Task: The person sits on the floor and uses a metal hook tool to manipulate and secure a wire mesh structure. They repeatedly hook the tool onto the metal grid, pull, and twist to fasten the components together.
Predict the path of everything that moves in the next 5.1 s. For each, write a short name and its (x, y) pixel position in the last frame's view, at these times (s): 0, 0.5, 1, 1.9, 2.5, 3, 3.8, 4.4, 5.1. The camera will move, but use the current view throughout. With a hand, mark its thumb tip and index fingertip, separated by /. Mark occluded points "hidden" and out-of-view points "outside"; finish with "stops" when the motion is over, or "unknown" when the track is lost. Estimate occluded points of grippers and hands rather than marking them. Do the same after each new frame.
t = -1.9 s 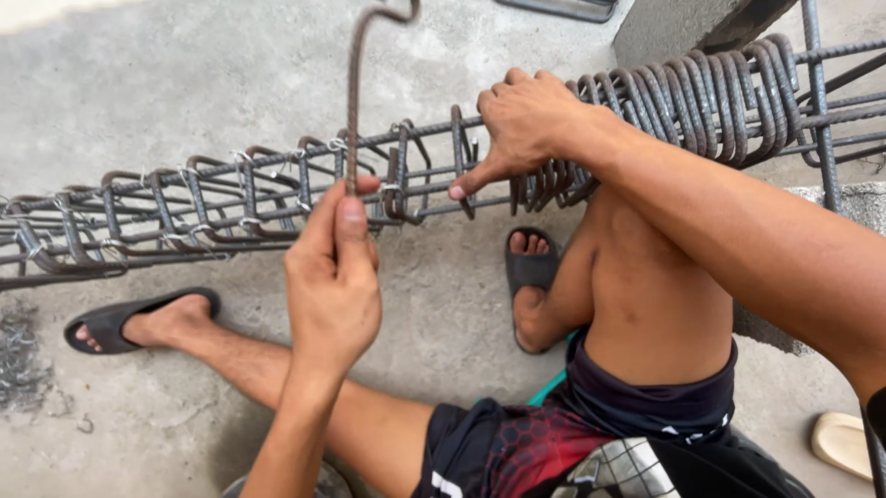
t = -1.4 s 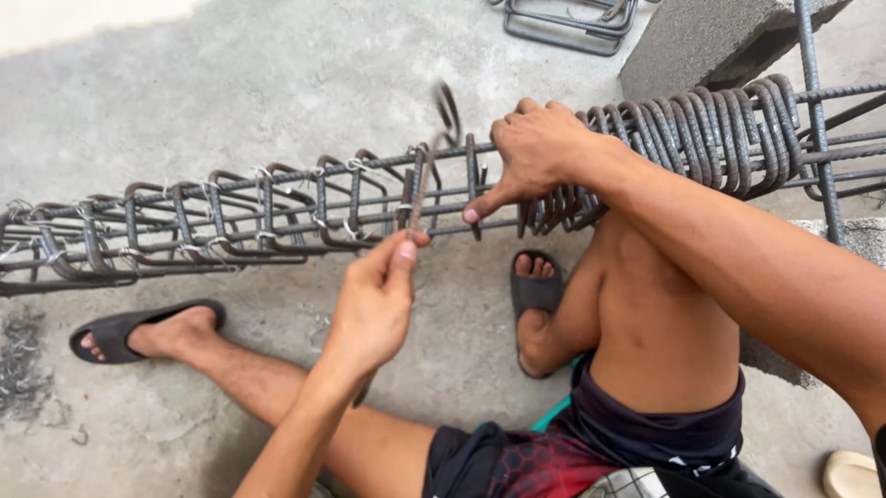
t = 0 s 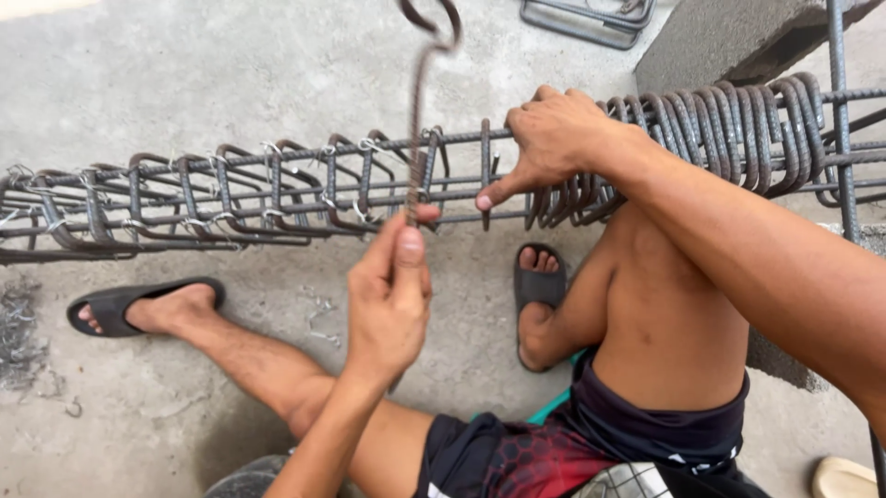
rusty rebar hook tool: (414, 187) (393, 319) (360, 377) (375, 362) (346, 380) (342, 361) (354, 354) stops
short silver tie wire: hidden hidden hidden hidden hidden hidden hidden (437, 270) (435, 235)
rectangular rebar stirrup: (486, 170) (486, 178) (483, 179) (499, 178) (513, 146) (515, 148) (518, 151) (479, 154) (479, 154)
left hand: (413, 235)/(434, 212) (422, 358)/(432, 348) (443, 368)/(436, 347) (473, 351)/(471, 335) (418, 339)/(420, 340) (406, 326)/(410, 331) (349, 297)/(346, 305) (424, 313)/(424, 287) (397, 283)/(413, 248)
right hand: (482, 204)/(545, 149) (486, 134)/(484, 112) (472, 137)/(483, 122) (473, 124)/(489, 115) (487, 98)/(509, 95) unknown

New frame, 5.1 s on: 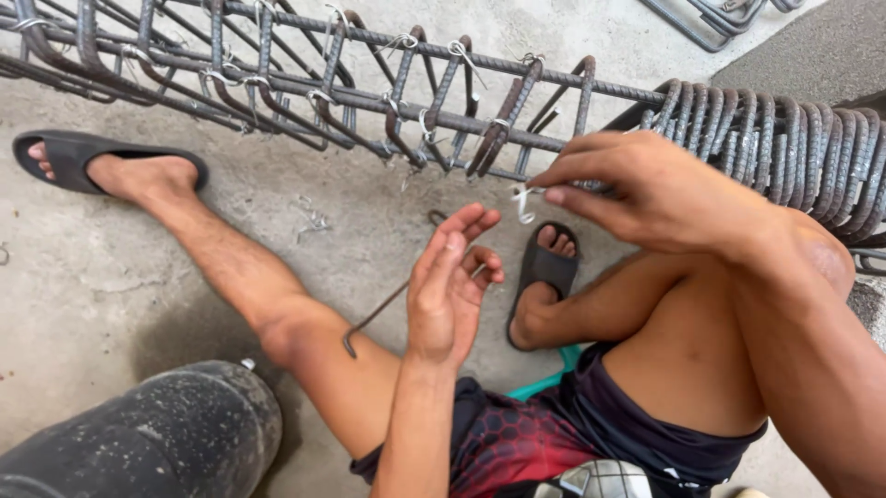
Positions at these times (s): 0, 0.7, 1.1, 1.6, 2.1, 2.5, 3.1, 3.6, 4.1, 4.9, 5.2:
rusty rebar hook tool: (392, 296) (404, 280) (393, 249) (461, 286) (462, 276) (476, 297) (460, 281) (468, 280) stops
short silver tie wire: (525, 203) (606, 189) (589, 179) (578, 168) (589, 157) (589, 169) (573, 150) (573, 154) (567, 153) (536, 207) (605, 159)
left hand: (454, 243)/(477, 209) (417, 259)/(422, 257) (415, 252)/(438, 257) (490, 309)/(477, 290) (469, 328)/(473, 309) (468, 356)/(477, 331) (453, 354)/(463, 323) (461, 355)/(466, 323) (465, 356)/(471, 323) (460, 357)/(465, 322) (462, 362)/(468, 328)
right hand: (559, 199)/(541, 190) (640, 196)/(636, 190) (612, 177)/(624, 174) (592, 150)/(624, 154) (602, 136)/(624, 130) (612, 162)/(632, 155) (590, 147)/(624, 152) (586, 157)/(626, 164) (587, 168)/(607, 157) (579, 194)/(574, 186) (631, 152)/(647, 144)

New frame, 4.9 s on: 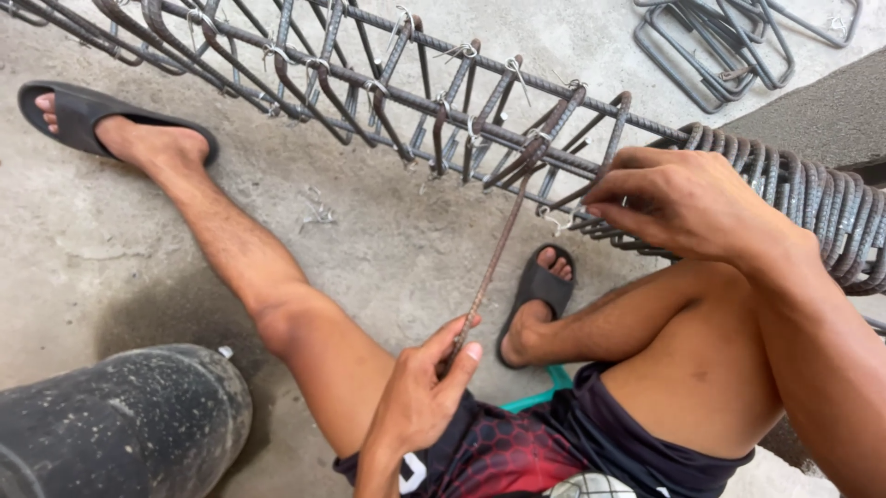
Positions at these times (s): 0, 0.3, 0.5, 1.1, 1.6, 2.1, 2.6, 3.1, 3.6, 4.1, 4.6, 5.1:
rusty rebar hook tool: (486, 281) (490, 284) (500, 289) (508, 283) (505, 268) (521, 268) (510, 267) (509, 274) (526, 274) (515, 281) (502, 288) (517, 272)
short silver tie wire: (561, 220) (625, 185) (614, 183) (633, 178) (620, 171) (603, 165) (606, 162) (615, 175) (610, 166) (606, 171) (606, 165) (630, 150)
left hand: (473, 356)/(477, 323) (475, 361)/(480, 330) (476, 372)/(482, 337) (488, 368)/(493, 331) (474, 346)/(469, 274) (502, 365)/(485, 293) (480, 356)/(482, 310) (480, 341)/(486, 309) (497, 344)/(498, 318) (494, 354)/(495, 321) (489, 349)/(487, 316) (496, 334)/(498, 299)
right hand: (604, 212)/(599, 205) (651, 181)/(664, 177) (640, 171)/(658, 166) (661, 168)/(652, 162) (643, 175)/(639, 168) (622, 190)/(624, 178) (635, 200)/(624, 182) (626, 191)/(603, 140) (629, 146)/(626, 140) (626, 167)/(640, 155) (624, 168)/(623, 152) (651, 149)/(659, 142)

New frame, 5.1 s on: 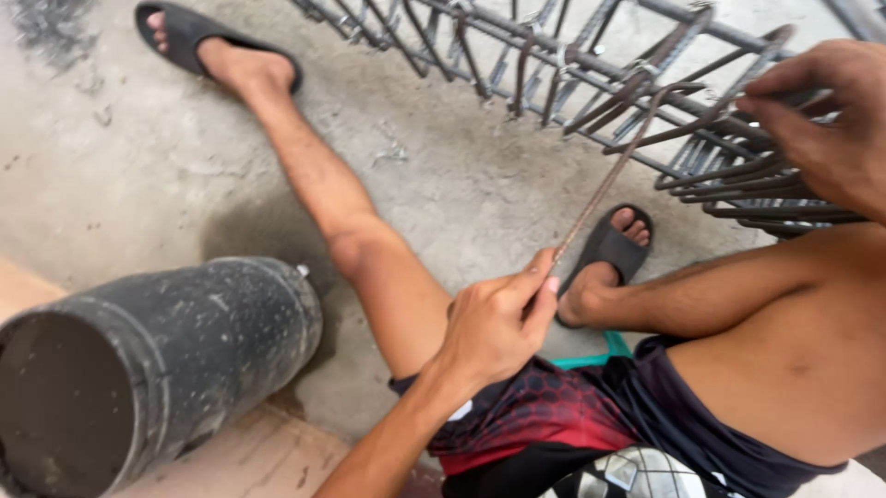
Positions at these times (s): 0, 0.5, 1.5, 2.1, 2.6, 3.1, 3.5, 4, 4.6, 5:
rusty rebar hook tool: (576, 227) (554, 235) (608, 214) (616, 284) (567, 256) (563, 244) (571, 237) (579, 244) (573, 238) (563, 236)
short silver tie wire: (720, 105) (689, 113) (672, 107) (677, 112) (680, 117) (667, 119) (672, 123) (685, 125) (672, 105) (662, 113)
left hand: (547, 288)/(552, 254) (522, 307)/(525, 262) (598, 328)/(578, 260) (551, 340)/(579, 287) (529, 335)/(537, 293) (536, 320)/(535, 266) (543, 326)/(536, 261) (548, 332)/(551, 284) (542, 325)/(544, 277) (532, 325)/(530, 271)
right hand: (746, 104)/(757, 96) (724, 120)/(727, 108) (692, 132)/(709, 132) (725, 89)/(718, 79) (712, 141)/(721, 85) (688, 144)/(691, 126) (694, 157)/(687, 139) (702, 131)/(709, 108) (709, 112)/(700, 102) (694, 115)/(688, 103)

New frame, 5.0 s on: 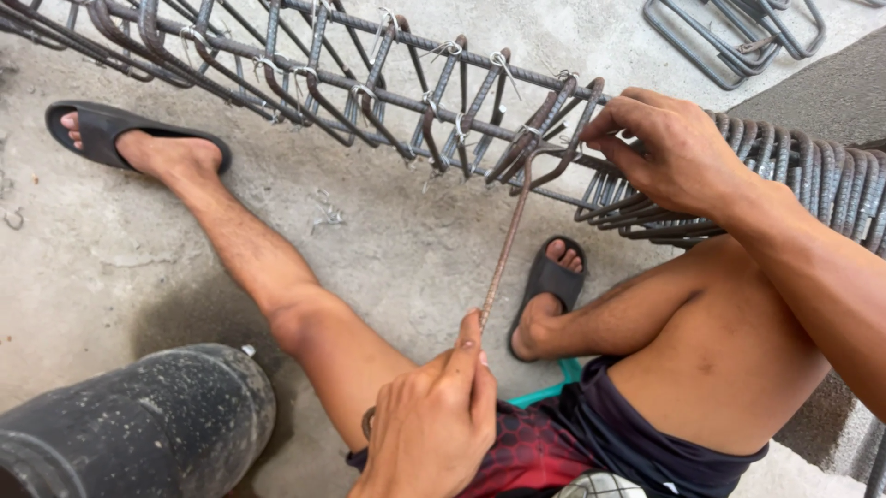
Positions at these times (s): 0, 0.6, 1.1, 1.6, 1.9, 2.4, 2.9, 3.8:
rusty rebar hook tool: (497, 277) (505, 286) (523, 279) (497, 285) (504, 283) (496, 272) (502, 273) (510, 272)
left hand: (478, 369)/(471, 314) (500, 378)/(480, 314) (535, 381)/(499, 292) (481, 370)/(488, 326) (492, 369)/(487, 320) (477, 363)/(475, 308) (483, 360)/(479, 298) (495, 364)/(486, 310)
right hand: (603, 149)/(594, 138) (597, 174)/(586, 161) (588, 181)/(575, 170) (598, 166)/(586, 152) (604, 174)/(595, 156) (604, 159)/(578, 136) (597, 147)/(596, 139) (600, 146)/(578, 137)

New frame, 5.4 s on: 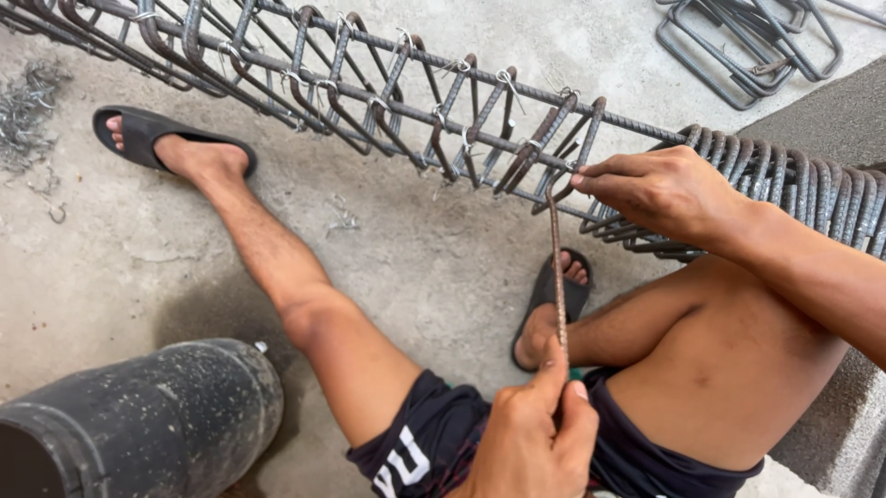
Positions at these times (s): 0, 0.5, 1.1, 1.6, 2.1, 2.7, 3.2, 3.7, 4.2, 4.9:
rusty rebar hook tool: hidden hidden (533, 303) (564, 293) (521, 301) (520, 302) (518, 306) (507, 314) (475, 297) (523, 288)
rectangular rebar stirrup: (577, 155) (577, 155) (577, 155) (577, 155) (577, 155) (570, 164) (561, 163) (562, 164) (564, 169) (586, 171)
right hand: (605, 194)/(581, 182) (605, 198)/(580, 187) (599, 193)/(583, 180) (599, 189)/(581, 175) (595, 181)/(584, 169) (590, 160)/(593, 163) (564, 160)/(583, 152) (550, 162)/(571, 148) (549, 161)/(570, 148) (559, 167)/(576, 162)

